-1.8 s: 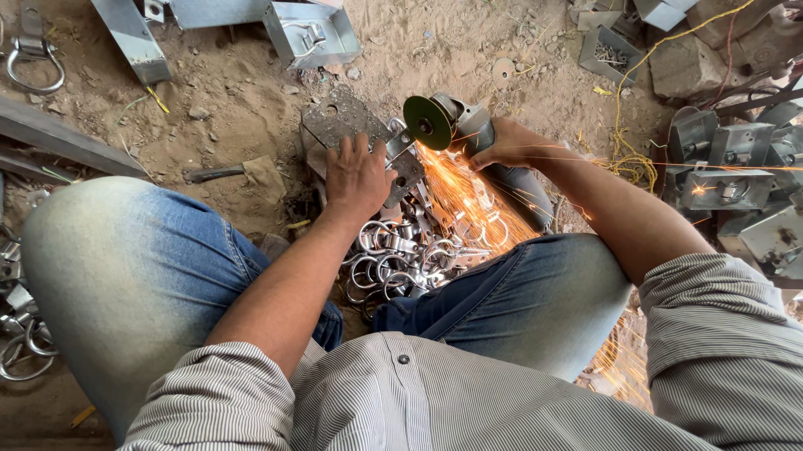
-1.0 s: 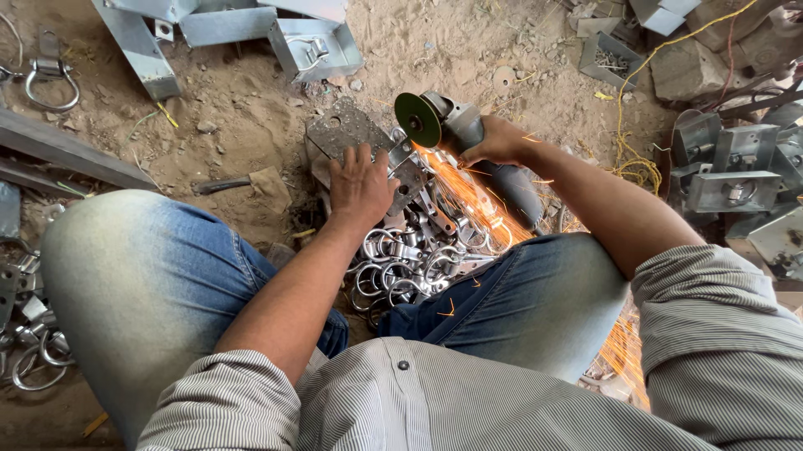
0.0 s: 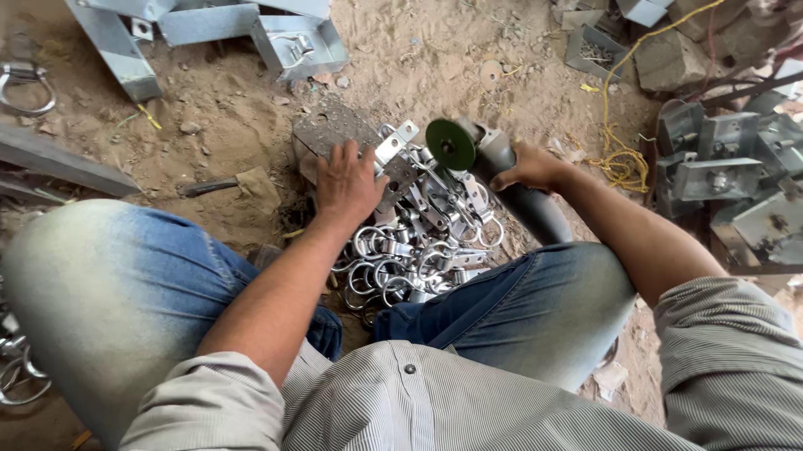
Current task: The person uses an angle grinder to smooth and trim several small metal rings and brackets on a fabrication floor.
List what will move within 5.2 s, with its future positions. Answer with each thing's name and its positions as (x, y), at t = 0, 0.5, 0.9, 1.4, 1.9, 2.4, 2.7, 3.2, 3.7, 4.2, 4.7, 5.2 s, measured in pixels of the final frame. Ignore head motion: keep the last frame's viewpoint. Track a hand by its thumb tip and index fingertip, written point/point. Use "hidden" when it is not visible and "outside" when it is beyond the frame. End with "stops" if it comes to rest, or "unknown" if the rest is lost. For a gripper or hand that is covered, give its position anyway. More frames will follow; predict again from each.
angle grinder with green disc: (504, 170) (592, 141) (597, 141) (586, 161) (582, 187) (581, 179) (578, 172) (585, 159) (584, 150) (548, 148) (483, 138) (473, 145)
steel bracket with ring: (386, 150) (416, 130) (167, 105) outside hidden hidden hidden hidden hidden hidden hidden hidden
steel bracket with ring: (449, 259) (449, 259) (449, 259) (449, 259) (449, 259) (449, 259) (450, 260) (420, 169) (367, 145) (374, 138) (380, 127) (380, 132)
left hand: (386, 183)/(366, 153) (415, 164)/(404, 116) (212, 147)/(164, 96) (16, 304)/outside (254, 219)/(236, 171) (430, 263)/(420, 246) (449, 261)/(434, 261) (397, 163)/(401, 172) (349, 157)/(330, 137) (367, 166)/(360, 128) (379, 171)/(360, 127) (380, 168)/(361, 136)
right hand: (495, 188)/(497, 161) (578, 142)/(588, 124) (588, 137)/(599, 133) (577, 145)/(588, 141) (588, 146)/(599, 147) (584, 142)/(594, 142) (578, 137)/(593, 130) (576, 142)/(591, 132) (566, 145)/(588, 127) (530, 155)/(557, 132) (473, 151)/(479, 121) (464, 159)/(465, 132)

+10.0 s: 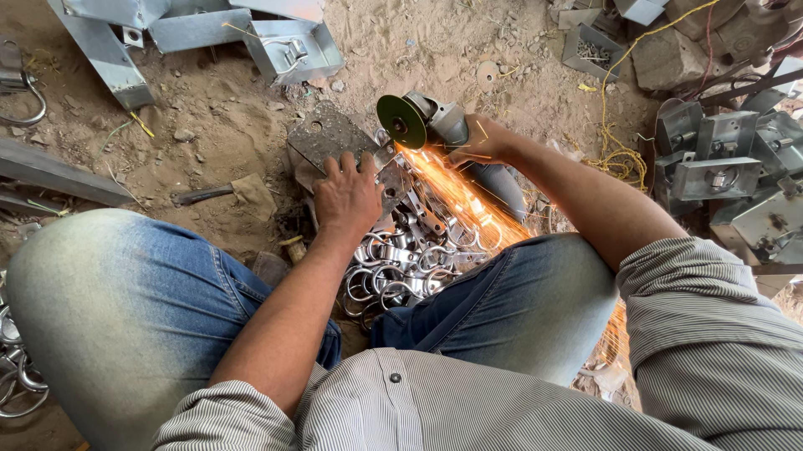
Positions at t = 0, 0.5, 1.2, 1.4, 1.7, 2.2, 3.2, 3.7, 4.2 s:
angle grinder with green disc: (462, 148) (462, 148) (468, 154) (470, 157) (473, 160) (463, 150) (487, 158) (477, 163) (476, 160)
left hand: (383, 189)/(361, 159) (383, 189)/(361, 158) (382, 188)/(361, 156) (382, 188)/(361, 156) (382, 187)/(360, 159) (381, 188)/(360, 157) (375, 182)/(356, 176) (378, 182)/(366, 173) (376, 181)/(363, 170)
right hand: (451, 165)/(459, 136) (453, 166)/(460, 137) (457, 172)/(465, 143) (459, 173)/(469, 141) (465, 178)/(475, 145) (453, 167)/(461, 137) (480, 172)/(489, 140) (471, 179)/(475, 145) (468, 177)/(471, 146)

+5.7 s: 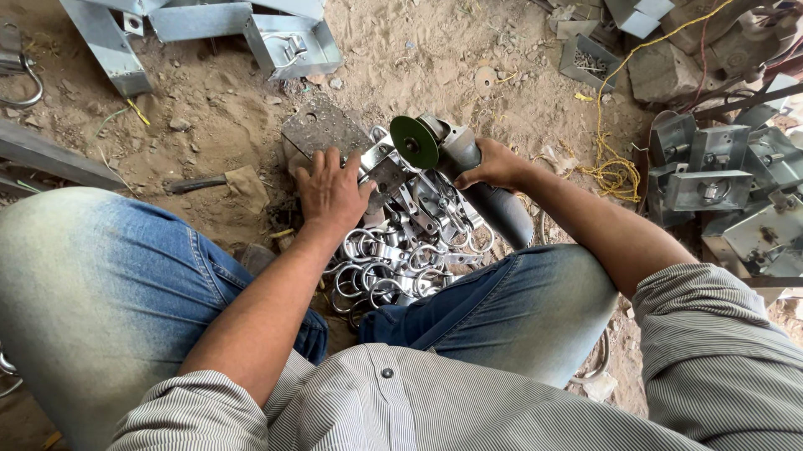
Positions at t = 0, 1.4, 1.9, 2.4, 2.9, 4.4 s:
angle grinder with green disc: (469, 170) (465, 166) (460, 159) (454, 153) (465, 162) (473, 172)
right hand: (462, 187)/(464, 157) (454, 182)/(462, 151) (449, 172)/(463, 142) (443, 168)/(449, 145) (455, 178)/(468, 148) (461, 188)/(469, 155)

